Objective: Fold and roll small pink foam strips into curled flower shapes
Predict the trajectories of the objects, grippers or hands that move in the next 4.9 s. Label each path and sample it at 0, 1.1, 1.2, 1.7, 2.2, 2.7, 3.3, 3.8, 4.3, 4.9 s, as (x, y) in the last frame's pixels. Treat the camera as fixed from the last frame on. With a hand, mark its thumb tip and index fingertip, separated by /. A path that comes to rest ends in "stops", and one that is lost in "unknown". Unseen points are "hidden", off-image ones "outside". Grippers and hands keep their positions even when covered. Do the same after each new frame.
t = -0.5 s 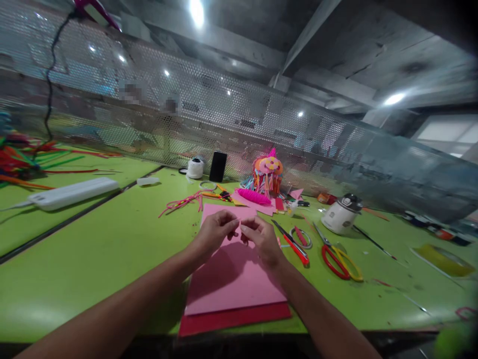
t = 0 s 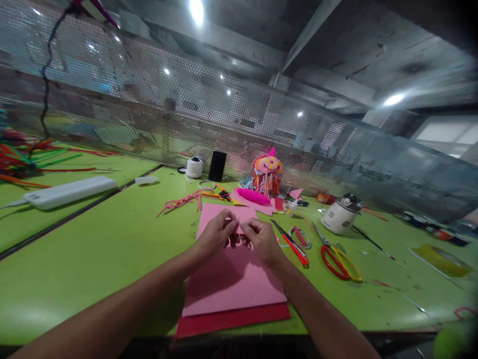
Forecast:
left hand: (241, 220)/(237, 225) (238, 220)/(234, 224) (237, 219)/(235, 223) (234, 221)/(229, 225) (244, 225)/(238, 227) (243, 231)/(235, 228) (238, 234)/(237, 228) (244, 229)/(239, 224) stops
right hand: (241, 224)/(242, 234) (248, 218)/(248, 226) (250, 218)/(248, 224) (234, 234)/(228, 227) (239, 227)/(241, 229) (241, 233)/(243, 228) (245, 235)/(244, 230) (246, 233)/(244, 230) (244, 224)/(246, 232) (241, 224)/(244, 232)

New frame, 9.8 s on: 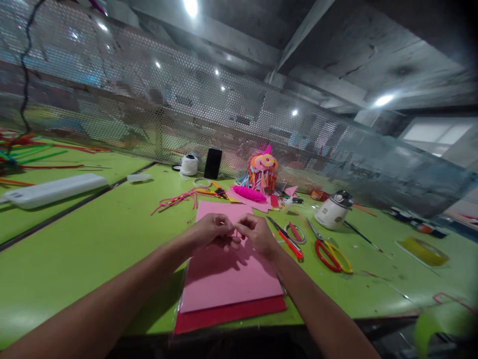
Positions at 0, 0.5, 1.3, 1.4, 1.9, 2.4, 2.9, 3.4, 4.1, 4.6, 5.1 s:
left hand: (241, 227)/(231, 230) (241, 229)/(232, 232) (244, 236)/(235, 238) (243, 235)/(234, 237) (241, 232)/(235, 236) (234, 221)/(228, 223) (235, 229)/(233, 227) (232, 221)/(233, 224) (240, 223)/(236, 225) (242, 221)/(238, 223) (239, 220)/(234, 220)
right hand: (235, 226)/(236, 229) (235, 226)/(236, 230) (233, 226)/(235, 232) (234, 224)/(236, 230) (235, 221)/(238, 229) (241, 224)/(236, 215) (236, 225)/(235, 224) (237, 228)/(228, 227) (237, 222)/(239, 230) (239, 219)/(242, 228) (237, 219)/(237, 228)

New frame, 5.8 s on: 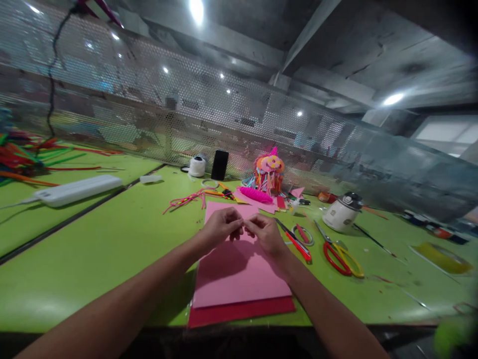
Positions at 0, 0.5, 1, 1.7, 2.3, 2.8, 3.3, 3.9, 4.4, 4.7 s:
small folded pink piece: (244, 223) (242, 223) (245, 223) (246, 221) (263, 211) (258, 220) (251, 221) (247, 219) (249, 221) (251, 216)
curved pink folded strip: hidden hidden hidden hidden hidden hidden (223, 216) (233, 221) (236, 221) (236, 216)
left hand: (248, 221)/(242, 224) (245, 216)/(242, 221) (249, 225)/(242, 227) (250, 222)/(244, 230) (224, 199)/(223, 201) (223, 223)/(215, 224) (229, 219)/(225, 219) (238, 207)/(245, 217) (246, 225)/(244, 225) (247, 218)/(247, 217)
right hand: (245, 222)/(246, 228) (246, 218)/(243, 223) (246, 220)/(245, 225) (249, 217)/(248, 220) (266, 206)/(266, 211) (255, 216)/(256, 220) (251, 216)/(251, 221) (249, 220)/(248, 225) (255, 215)/(253, 218) (256, 214)/(254, 217)

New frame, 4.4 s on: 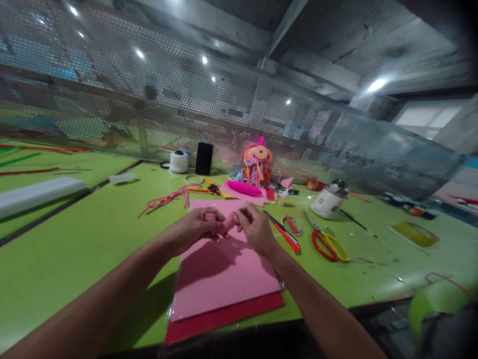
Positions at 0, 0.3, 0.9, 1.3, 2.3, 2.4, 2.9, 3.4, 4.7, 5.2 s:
small folded pink piece: (232, 219) (234, 214) (235, 213) (237, 211) (235, 221) (232, 223) (224, 229) (226, 233) (224, 234) (222, 234)
curved pink folded strip: (217, 221) (218, 216) (226, 219) (225, 221) (210, 211) (208, 215) (199, 224) (198, 229) (196, 229) (194, 228)
left hand: (228, 225)/(227, 225) (229, 217)/(230, 215) (226, 219)/(234, 205) (231, 220)/(228, 217) (222, 218)/(224, 219) (219, 222)/(220, 224) (214, 226)/(213, 229) stops
right hand: (238, 213)/(237, 216) (240, 211)/(238, 215) (239, 210)/(238, 214) (246, 207)/(242, 208) (242, 225)/(235, 223) (241, 228)/(232, 225) (231, 234)/(225, 232) (233, 239)/(224, 232) stops

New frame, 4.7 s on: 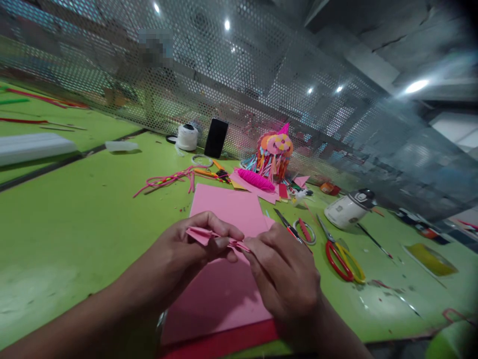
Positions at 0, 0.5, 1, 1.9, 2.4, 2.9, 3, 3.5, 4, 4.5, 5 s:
small folded pink piece: (242, 246) (240, 245) (240, 245) (239, 238) (236, 237) (236, 243) (235, 244) (237, 239) (231, 246) (231, 242) (230, 247)
curved pink folded strip: (206, 236) (205, 235) (205, 236) (214, 229) (218, 227) (214, 226) (214, 226) (214, 227) (215, 231) (213, 233) (217, 238)
left hand: (231, 241)/(229, 242) (229, 241)/(226, 241) (231, 241)/(226, 242) (231, 236)/(233, 240) (238, 239)/(236, 238) (237, 240)/(231, 239) (238, 241)/(232, 236) (234, 235)/(222, 243) (234, 239)/(220, 250) (230, 235)/(226, 235) (230, 235)/(225, 239)
right hand: (255, 258)/(243, 246) (253, 258)/(243, 246) (252, 258)/(242, 247) (254, 252)/(236, 229) (245, 246)/(234, 252) (242, 241)/(245, 253) (239, 243)/(245, 257) (248, 227)/(242, 245) (233, 245)/(242, 261) (241, 229)/(237, 248) (234, 240)/(237, 252)

